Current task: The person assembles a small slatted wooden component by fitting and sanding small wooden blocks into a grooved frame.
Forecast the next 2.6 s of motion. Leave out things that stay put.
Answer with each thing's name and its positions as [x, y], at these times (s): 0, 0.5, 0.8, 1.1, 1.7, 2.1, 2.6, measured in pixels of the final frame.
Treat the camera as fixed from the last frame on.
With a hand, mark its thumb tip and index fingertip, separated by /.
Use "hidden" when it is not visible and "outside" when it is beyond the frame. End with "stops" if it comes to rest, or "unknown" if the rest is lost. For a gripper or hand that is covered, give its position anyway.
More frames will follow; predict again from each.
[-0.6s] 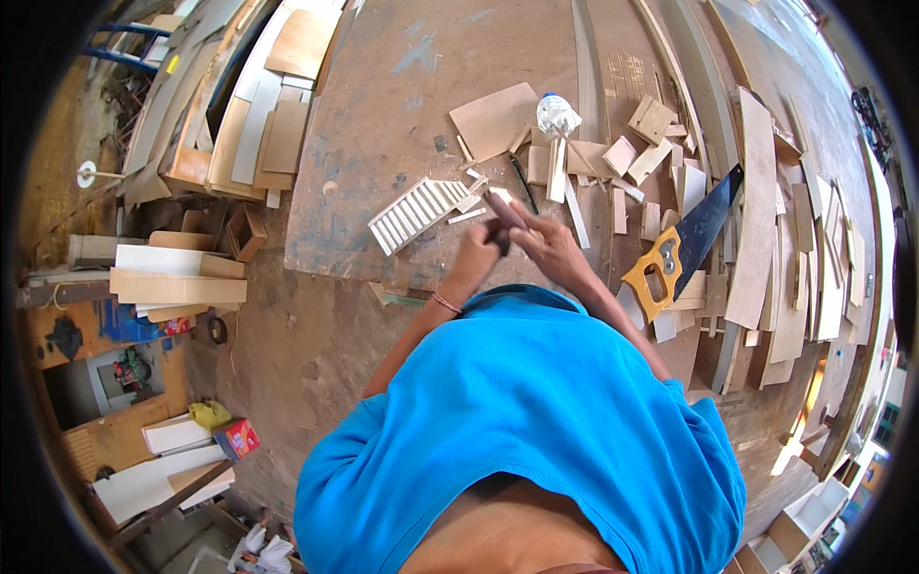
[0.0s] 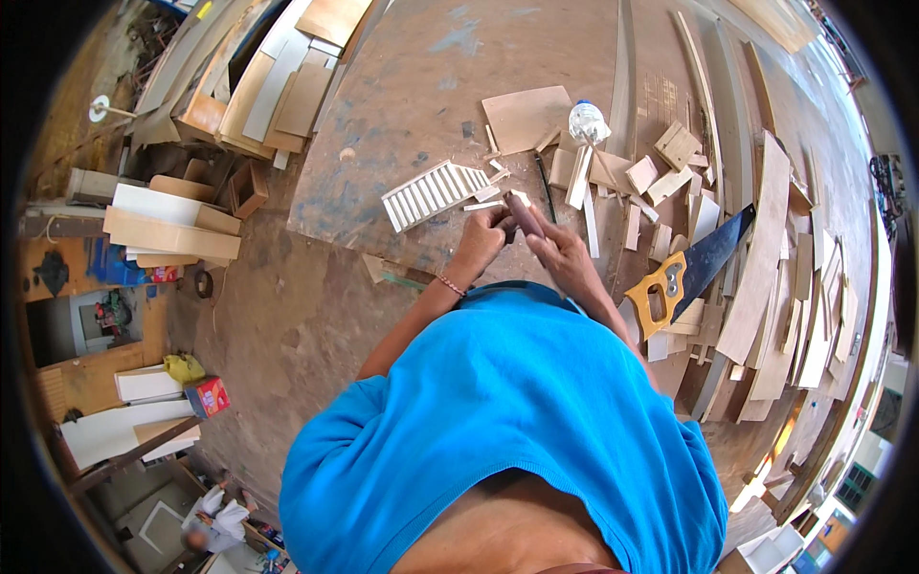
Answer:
sandpaper-wrapped sanding block: [524, 217] [522, 210] [522, 218] [521, 214] [536, 213] [535, 227] [538, 173]
left hand: [521, 227]/[525, 231] [522, 228]/[527, 236] [517, 225]/[521, 231] [506, 211]/[512, 219] [506, 208]/[515, 209] [492, 199]/[500, 204] [502, 185]/[508, 204]
right hand: [531, 235]/[533, 209] [528, 230]/[526, 206] [528, 236]/[528, 211] [531, 237]/[531, 210] [547, 239]/[543, 194] [546, 253]/[543, 213] [535, 213]/[544, 169]

